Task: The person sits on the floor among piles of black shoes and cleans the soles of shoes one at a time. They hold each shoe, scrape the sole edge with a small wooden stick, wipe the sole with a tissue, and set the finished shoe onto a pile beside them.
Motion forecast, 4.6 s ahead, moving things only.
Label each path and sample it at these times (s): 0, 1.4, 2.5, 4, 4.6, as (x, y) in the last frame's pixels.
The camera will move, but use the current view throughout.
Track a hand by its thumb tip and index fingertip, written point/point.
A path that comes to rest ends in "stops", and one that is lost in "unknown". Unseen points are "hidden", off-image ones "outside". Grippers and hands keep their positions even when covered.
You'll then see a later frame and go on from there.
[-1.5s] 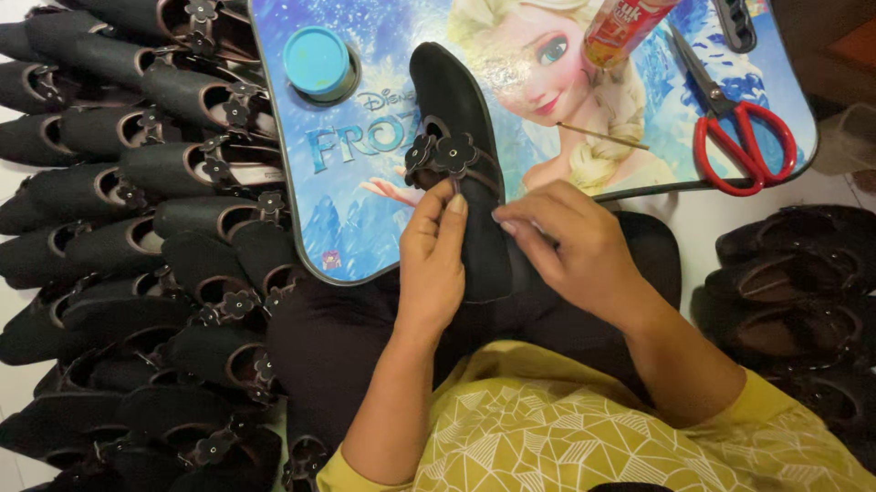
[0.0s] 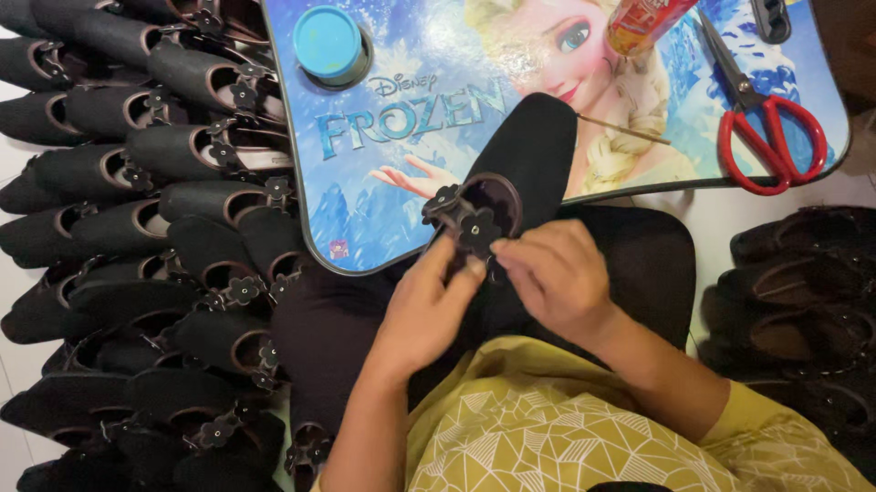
black flower-strap shoe: (500, 205) (493, 242) (480, 222) (477, 180) (454, 180)
white tissue: (495, 247) (601, 276) (617, 161) (541, 258) (518, 249)
left hand: (470, 262)/(473, 239) (530, 275)/(550, 238) (506, 258)/(516, 216) (395, 199)/(437, 166) (370, 178)/(415, 151)
right hand: (507, 255)/(505, 246) (562, 263)/(566, 252) (612, 168)/(616, 165) (525, 235)/(525, 228) (494, 239)/(492, 227)

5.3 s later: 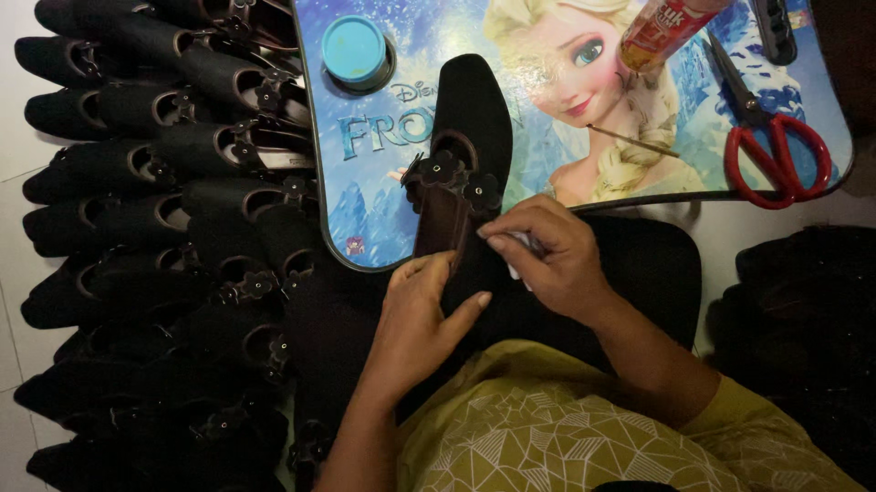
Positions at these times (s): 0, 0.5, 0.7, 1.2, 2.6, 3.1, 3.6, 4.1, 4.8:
black flower-strap shoe: (460, 184) (454, 212) (455, 213) (480, 169) (384, 193) (382, 193) (380, 191) (376, 187) (520, 242)
white tissue: (520, 250) (499, 159) (470, 195) (597, 192) hidden (491, 119) (476, 132) (477, 131) (624, 127)
left hand: (484, 295)/(458, 259) (437, 279)/(433, 276) (429, 269)/(432, 269) (399, 162)/(454, 133) (316, 239)/(329, 217) (309, 242)/(322, 221) (313, 241)/(325, 220) (306, 237)/(320, 215) (500, 349)/(529, 304)
right hand: (499, 232)/(494, 222) (502, 176)/(501, 163) (488, 189)/(485, 178) (611, 169)/(620, 146) (480, 134)/(466, 122) (474, 127)/(475, 117) (480, 127)/(482, 118) (480, 135)/(482, 127) (621, 118)/(629, 96)

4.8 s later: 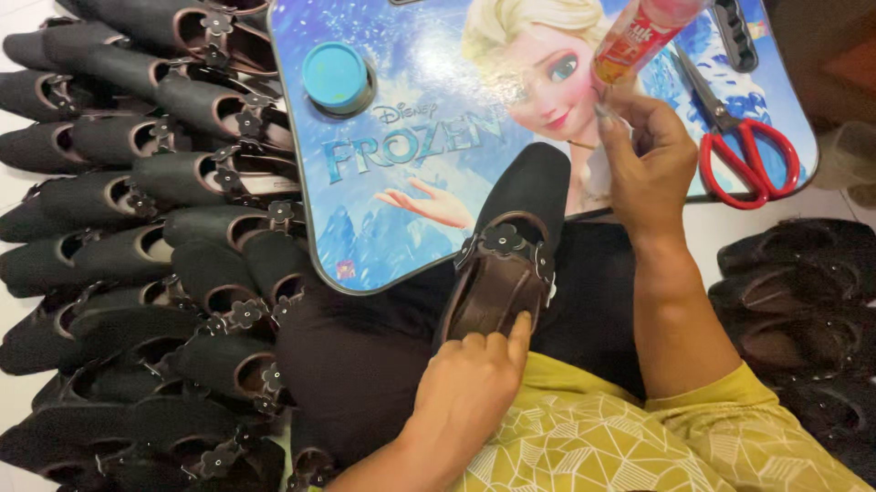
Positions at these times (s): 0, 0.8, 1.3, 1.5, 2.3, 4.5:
black flower-strap shoe: (509, 253) (486, 265) (466, 279) (442, 268) (754, 480) hidden
white tissue: (602, 137) (585, 132) (542, 170) (594, 176) outside outside
left hand: (497, 361)/(522, 314) (469, 364)/(495, 322) (450, 364)/(476, 318) (422, 365)/(448, 329) (630, 480)/outside unknown
right hand: (599, 128)/(605, 107) (549, 154)/(553, 145) (533, 166)/(537, 154) (575, 170)/(582, 166) outside outside

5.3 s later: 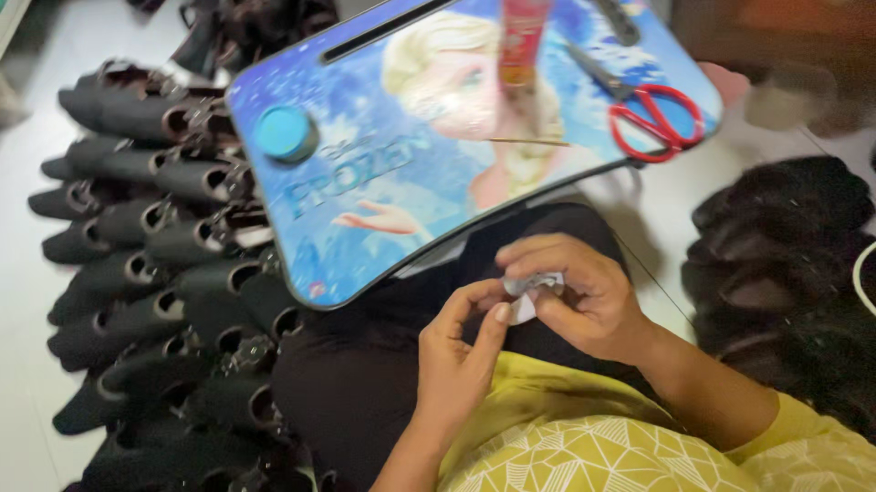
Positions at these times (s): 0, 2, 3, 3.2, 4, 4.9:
black flower-strap shoe: (239, 403) (284, 411) (384, 233) (381, 228) (385, 221) (419, 263)
white tissue: (528, 294) hidden outside outside (630, 20) (583, 72)
plastic bottle with red label: (523, 34) (523, 34) (523, 34) (530, 23) (552, 45) (524, 51)
left hand: (505, 306)/(503, 287) (321, 436)/(284, 447) (345, 257)/(337, 222) (348, 243)/(339, 226) (415, 157)/(383, 137) (466, 265)/(421, 218)

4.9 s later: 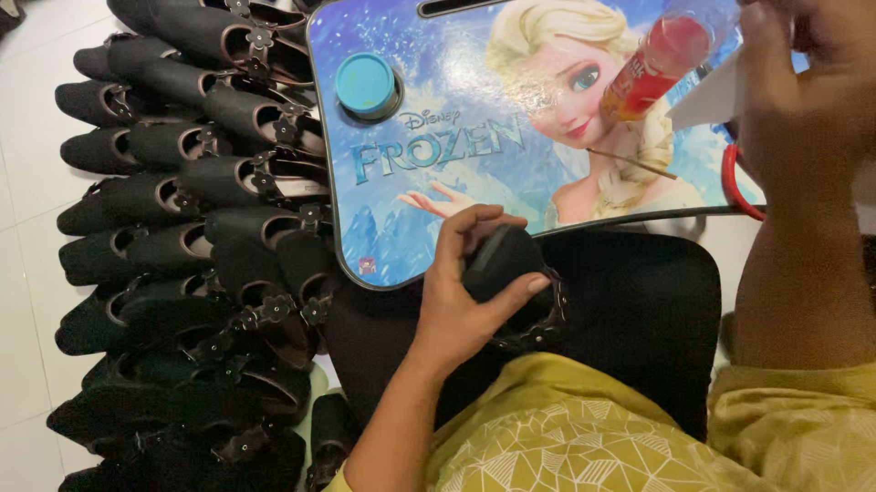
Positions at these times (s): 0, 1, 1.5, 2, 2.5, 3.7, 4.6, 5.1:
black flower-strap shoe: (515, 284) (518, 335) (529, 339) (539, 339) (541, 334) (478, 255) (440, 217) (440, 221)
white tissue: (709, 98) (533, 319) (559, 292) (587, 264) (573, 339) (568, 361) (526, 317) (532, 307)
plastic bottle with red label: (664, 61) (636, 98) stops
left hand: (533, 282)/(494, 219) (430, 219)/(478, 212) (454, 217)/(505, 216) (468, 215)/(521, 213) (474, 210)/(526, 210) (426, 221)/(404, 179) (375, 188)/(349, 162) (372, 189)/(348, 163)
right hand: (766, 43)/(751, 34) (542, 325)/(531, 317) (548, 337)/(531, 326) (552, 266)/(550, 248) (593, 371)/(589, 355) (580, 350)/(574, 344) (523, 285)/(529, 278) (537, 267)/(540, 262)

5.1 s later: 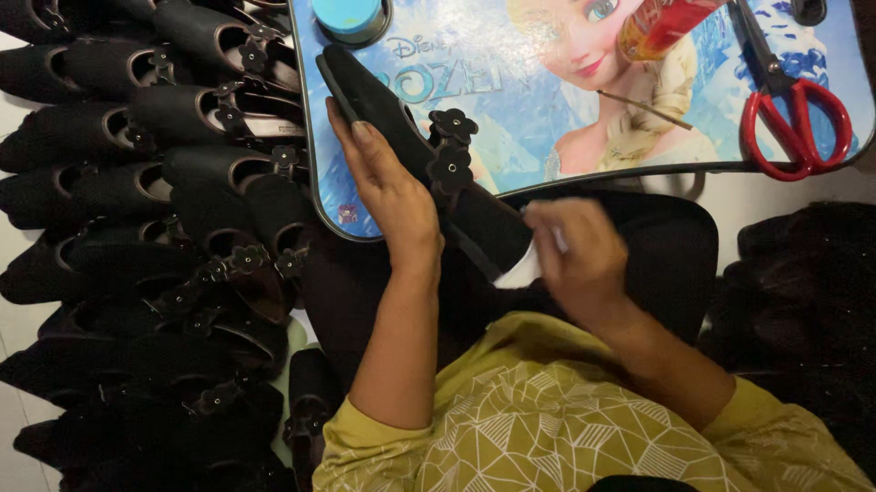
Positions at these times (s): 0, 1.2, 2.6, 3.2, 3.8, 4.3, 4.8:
black flower-strap shoe: (431, 171) (525, 236) (508, 289) (483, 292) (527, 292) (531, 289) (532, 287)
white tissue: (524, 267) (589, 190) outside (744, 53) (676, 119) (616, 177) (540, 222)
plastic bottle with red label: (667, 23) (667, 23) outside (686, 9) stops
left hand: (355, 129)/(329, 100) (513, 221)/(494, 154) (486, 241)/(484, 197) (462, 269)/(462, 239) (540, 271)/(491, 203) (544, 274)/(494, 204) (547, 278)/(496, 205)
right hand: (533, 225)/(536, 219) (543, 178)/(553, 170) outside outside unknown

